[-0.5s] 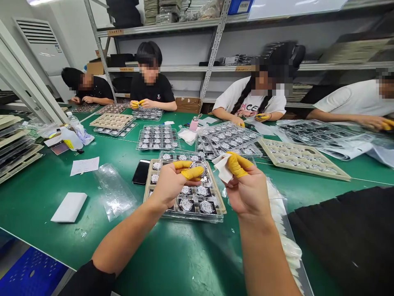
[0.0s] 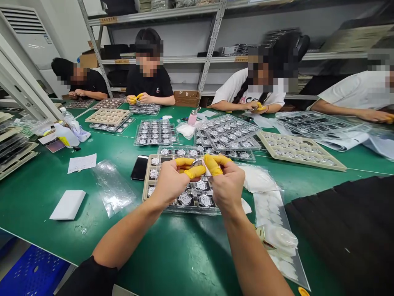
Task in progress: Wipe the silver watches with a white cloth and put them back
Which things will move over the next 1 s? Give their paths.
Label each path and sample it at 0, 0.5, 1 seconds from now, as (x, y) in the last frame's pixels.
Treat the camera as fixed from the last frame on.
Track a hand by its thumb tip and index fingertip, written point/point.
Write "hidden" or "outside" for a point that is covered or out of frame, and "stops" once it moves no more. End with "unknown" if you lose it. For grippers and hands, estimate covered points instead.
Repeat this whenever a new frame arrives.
white wiping cloth: (208, 168) (206, 157) hidden
left hand: (211, 173)/(197, 165) (200, 171)/(199, 162) (196, 164)/(190, 157)
right hand: (204, 159)/(206, 159) (204, 165)/(197, 162) (204, 159)/(202, 161)

